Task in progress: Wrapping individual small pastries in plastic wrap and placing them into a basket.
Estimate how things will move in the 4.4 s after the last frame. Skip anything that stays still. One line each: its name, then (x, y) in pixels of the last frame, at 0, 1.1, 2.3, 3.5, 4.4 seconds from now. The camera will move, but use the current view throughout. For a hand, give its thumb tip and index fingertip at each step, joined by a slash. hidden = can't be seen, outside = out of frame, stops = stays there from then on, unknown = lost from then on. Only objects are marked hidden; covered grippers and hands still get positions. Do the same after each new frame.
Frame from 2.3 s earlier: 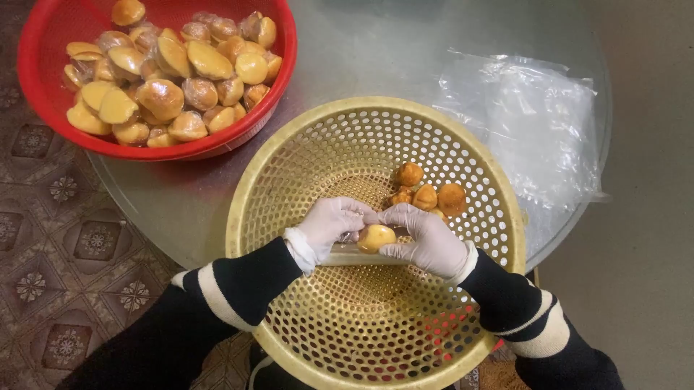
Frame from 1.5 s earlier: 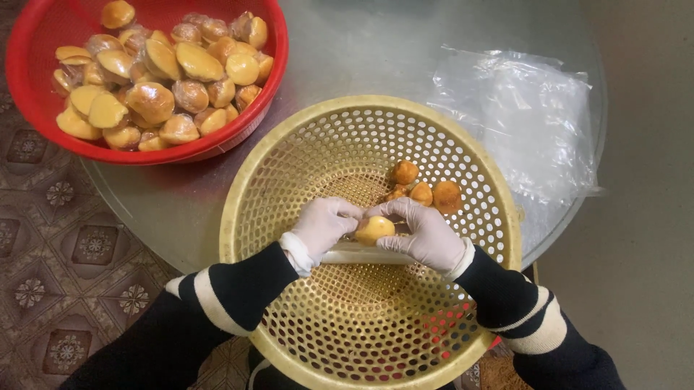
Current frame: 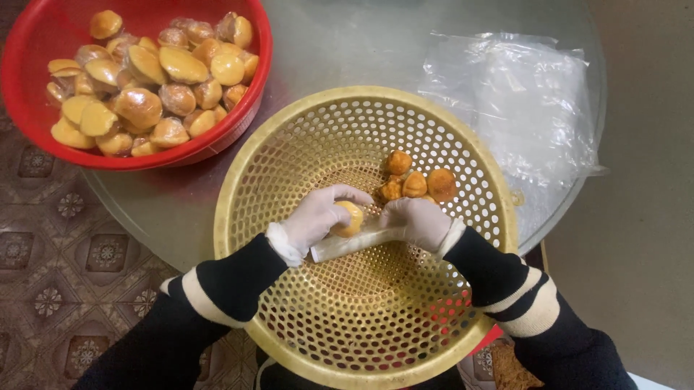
roll of plastic wrap: (358, 242) (383, 235) hidden (382, 226) (374, 226)
left hand: (349, 221)/(372, 198) (383, 219)/(380, 224) (382, 232)/(381, 234) (380, 211)/(373, 213) (362, 186)/(367, 192)
right hand: (376, 242)/(379, 227) (383, 221)/(384, 215) (387, 220)/(382, 212) (381, 211)/(382, 204) (376, 234)/(377, 230)

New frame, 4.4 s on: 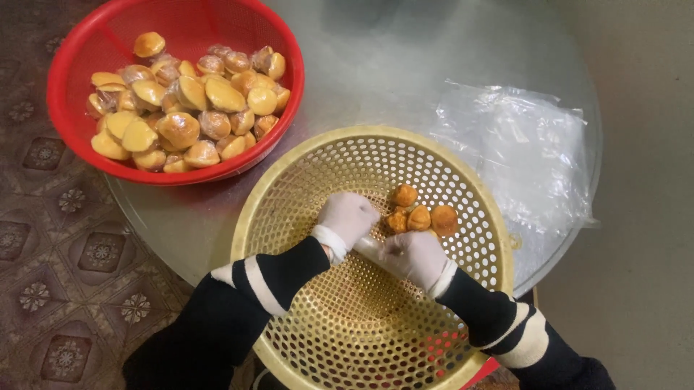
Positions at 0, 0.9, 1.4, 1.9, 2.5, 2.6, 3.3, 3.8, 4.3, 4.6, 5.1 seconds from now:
pale golden pastry: hidden (316, 186) (286, 169) (366, 199) (407, 212) (411, 213) (398, 213) (381, 211) (380, 209) (388, 199) (393, 204)
roll of plastic wrap: (380, 255) (360, 256) (367, 271) (371, 284) stops
left hand: (373, 216)/(376, 222) (326, 150)/(325, 156) (287, 120)/(286, 124) (380, 149)/(378, 156) (426, 202)/(411, 157) (426, 208)/(418, 169) (406, 198)/(399, 195) (380, 191)/(385, 173) (369, 188)/(385, 172) (409, 200)/(407, 178) (411, 196)/(409, 188)
right hand: (381, 262)/(381, 258) (382, 276)/(379, 269) (385, 288)/(380, 282) (415, 180)/(375, 179) (433, 160)/(427, 175) (431, 161)/(428, 173) (407, 165)/(408, 174) (383, 184)/(386, 191) (378, 183)/(377, 185) (390, 177)/(383, 170) (403, 175)/(399, 176)

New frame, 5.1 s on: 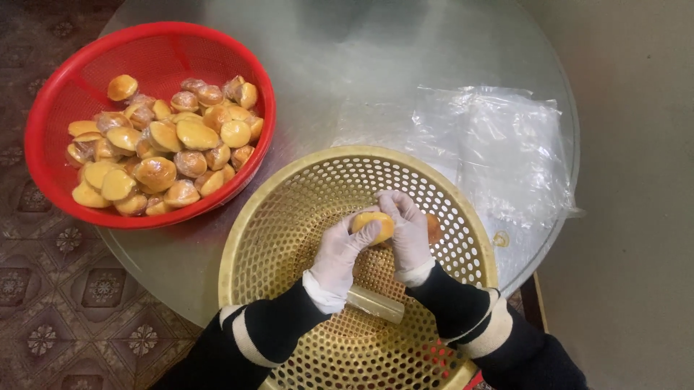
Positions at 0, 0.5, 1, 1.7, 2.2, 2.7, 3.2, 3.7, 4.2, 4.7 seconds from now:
pale golden pastry: (373, 225) (377, 225) (360, 205) (359, 201) (356, 202) (360, 205) (362, 205) (354, 207) (355, 206) (356, 201)
left hand: (387, 220)/(386, 209) (385, 223)/(383, 210) (362, 202)/(359, 194) (367, 202)/(360, 176) (368, 211)/(355, 174) (369, 209)/(360, 181) (361, 202)/(360, 179) (353, 202)/(349, 194) (354, 197)/(351, 180) (352, 193)/(352, 170)
right hand: (381, 195)/(378, 195) (394, 195)/(380, 197) (408, 183)/(392, 173) (355, 219)/(369, 183) (356, 217)/(377, 184) (356, 222)/(367, 185) (353, 222)/(367, 180) (346, 230)/(365, 184) (348, 227)/(367, 178) (363, 213)/(374, 179)

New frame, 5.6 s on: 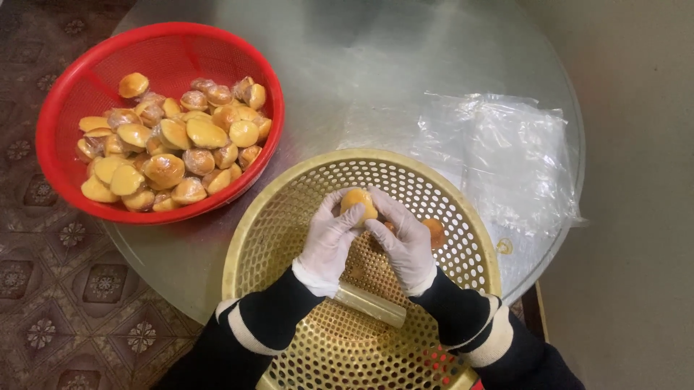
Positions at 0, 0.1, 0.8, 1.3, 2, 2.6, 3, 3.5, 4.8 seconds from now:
pale golden pastry: (358, 205) (357, 206) (364, 207) (343, 201) (253, 88) (263, 108) stops
left hand: (362, 203)/(356, 188) (361, 201)/(355, 189) (370, 202)/(364, 180) (357, 196)/(351, 183) (269, 97)/(253, 76) (258, 91)/(262, 78) (362, 185)/(373, 183) (334, 275)/(353, 270) (344, 317)/(360, 302)
right hand: (362, 220)/(370, 190) (364, 220)/(371, 191) (358, 226)/(373, 190) (371, 213)/(377, 182) (385, 202)/(383, 182) (410, 191)/(406, 170) (400, 214)/(391, 202) (384, 288)/(376, 276) (385, 301)/(391, 297)

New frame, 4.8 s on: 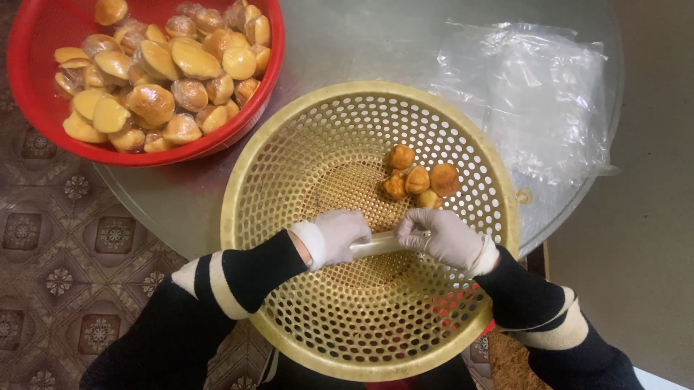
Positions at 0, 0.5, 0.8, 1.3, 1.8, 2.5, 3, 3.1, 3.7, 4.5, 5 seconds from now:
roll of plastic wrap: (377, 245) (389, 246) (388, 241) (379, 254) (373, 261) (393, 265) (384, 276) (383, 275) (383, 278) (367, 275) (372, 272)
left hand: (348, 259)/(364, 246) (356, 258)/(348, 256) (341, 256)/(336, 259) (352, 255)/(339, 259) (352, 242)/(345, 248) (416, 180)/(417, 176) (356, 257)/(366, 252) (370, 297)/(364, 283) (365, 298)/(365, 270) (352, 279)/(343, 281) (407, 192)/(420, 171)
right hand: (392, 242)/(397, 238) (395, 223)/(398, 224) (397, 218)/(402, 217) (384, 232)/(378, 226) (368, 264)/(369, 256) (368, 263)/(371, 261) (369, 243)/(374, 254) (371, 241)/(372, 249) (367, 257)/(367, 242) (362, 283)/(361, 272) (366, 284)/(362, 281)

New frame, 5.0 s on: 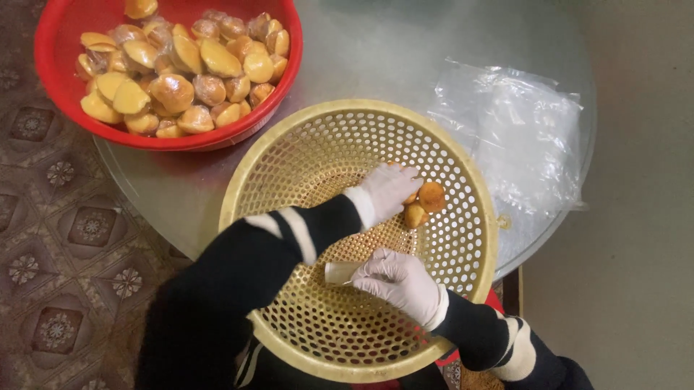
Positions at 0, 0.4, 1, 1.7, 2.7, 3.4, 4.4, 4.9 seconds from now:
roll of plastic wrap: (363, 274) (364, 284) (341, 267) (356, 271) stops
small golden-brown pastry: (410, 197) (416, 190) (347, 243) (351, 261) (364, 258) (360, 250) stops
left hand: (399, 209)/(413, 190) (421, 198)/(428, 178) (366, 221)/(380, 224) (345, 188)/(397, 235) (367, 252)/(372, 238) (362, 248)/(365, 226) (358, 230)/(363, 228) (356, 231)/(359, 220)
right hand: (356, 286)/(353, 283) (355, 280)/(354, 279) (337, 260)/(341, 257) (348, 231)/(352, 229) (388, 246)/(380, 206) (386, 250)/(373, 240) (352, 263)/(349, 225) (358, 263)/(358, 222)

